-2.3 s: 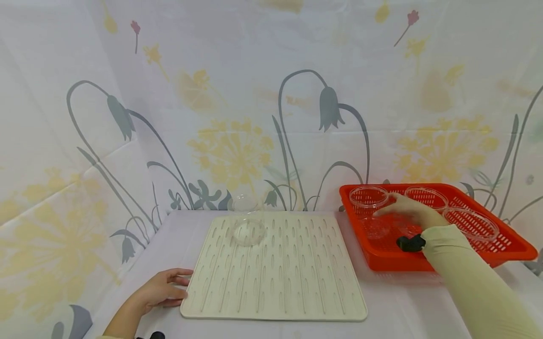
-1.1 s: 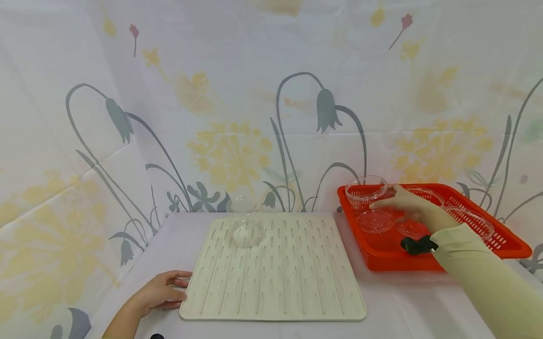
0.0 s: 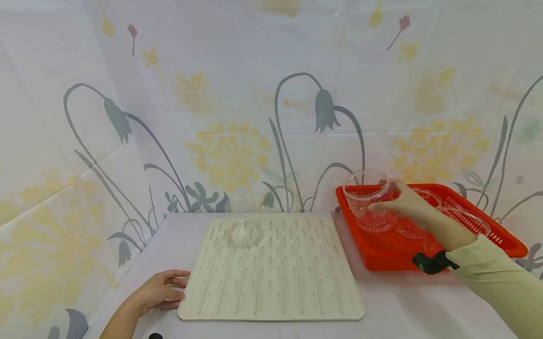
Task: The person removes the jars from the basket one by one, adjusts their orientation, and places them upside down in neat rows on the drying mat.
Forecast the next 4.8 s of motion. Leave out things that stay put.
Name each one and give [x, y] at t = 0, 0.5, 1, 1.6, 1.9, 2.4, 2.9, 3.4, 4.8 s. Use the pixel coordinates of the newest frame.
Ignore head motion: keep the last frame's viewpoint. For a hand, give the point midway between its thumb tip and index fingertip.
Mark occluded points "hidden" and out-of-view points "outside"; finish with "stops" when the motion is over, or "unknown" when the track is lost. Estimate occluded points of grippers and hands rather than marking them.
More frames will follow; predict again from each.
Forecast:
clear plastic jar: [371, 201] [368, 198] [366, 198] [360, 200] [354, 201] [347, 203] [342, 206] [336, 209] [317, 218]
left hand: [191, 285] [191, 280] [200, 272] [213, 262] [220, 255] [230, 246] [241, 241] [253, 238] [278, 228]
right hand: [376, 194] [373, 190] [369, 190] [363, 192] [358, 194] [352, 195] [347, 198] [340, 201] [323, 216]

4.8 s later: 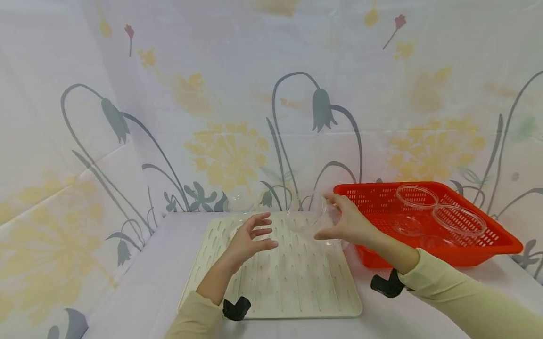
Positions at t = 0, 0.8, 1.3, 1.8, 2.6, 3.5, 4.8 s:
clear plastic jar: [315, 217] [307, 227] [305, 231] [309, 229] [310, 230] [314, 224] [305, 227]
left hand: [276, 227] [291, 227] [299, 227] [293, 223] [289, 225] [300, 246] [260, 246]
right hand: [320, 215] [313, 227] [309, 234] [326, 227] [330, 228] [329, 221] [318, 222]

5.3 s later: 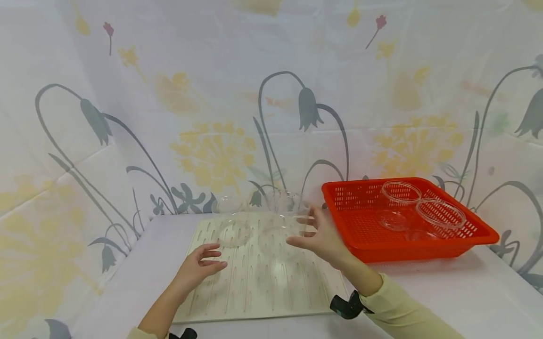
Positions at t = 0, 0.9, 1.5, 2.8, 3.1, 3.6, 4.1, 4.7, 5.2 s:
clear plastic jar: [283, 227] [265, 234] [254, 242] [230, 257] [222, 261] [221, 267] stops
left hand: [226, 252] [194, 262] [184, 272] [181, 281] stops
right hand: [297, 220] [275, 227] [263, 233] [242, 247] [235, 251] [233, 256] [236, 255] [247, 250] [259, 246]

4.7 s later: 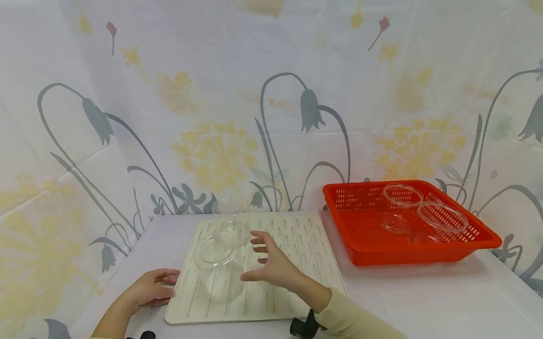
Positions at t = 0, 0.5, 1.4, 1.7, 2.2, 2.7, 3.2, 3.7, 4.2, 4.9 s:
right hand: [247, 251] [260, 248] [287, 236] [300, 233] [323, 230] [335, 229] [347, 223] [355, 215] [361, 208] [361, 196]

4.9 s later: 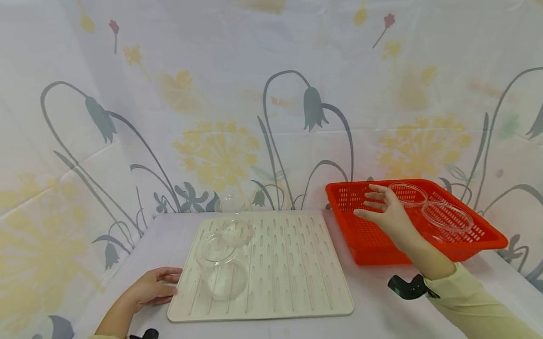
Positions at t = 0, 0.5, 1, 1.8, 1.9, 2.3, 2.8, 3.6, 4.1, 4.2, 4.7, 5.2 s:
clear plastic jar: [404, 207] [404, 207] [404, 207] [404, 207] [404, 207] [404, 207] [404, 207] [404, 207] [383, 207] [378, 208] [360, 209] [360, 209]
right hand: [364, 195] [368, 186] [376, 179] [384, 172] [386, 171] [392, 169] unknown

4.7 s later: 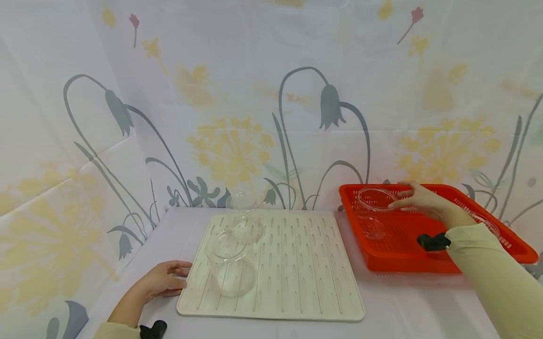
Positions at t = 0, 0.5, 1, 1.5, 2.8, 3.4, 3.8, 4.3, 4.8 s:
clear plastic jar: [376, 213] [375, 213] [371, 211] [372, 203] [375, 204] [374, 204] [371, 203] [362, 203] [354, 204]
left hand: [193, 275] [192, 274] [193, 275] [193, 275] [194, 238] [207, 220] [219, 213] [238, 209] [254, 206]
right hand: [394, 193] [386, 209] [379, 206] [380, 197] [376, 195] [373, 193] [370, 191] [363, 192] [356, 195]

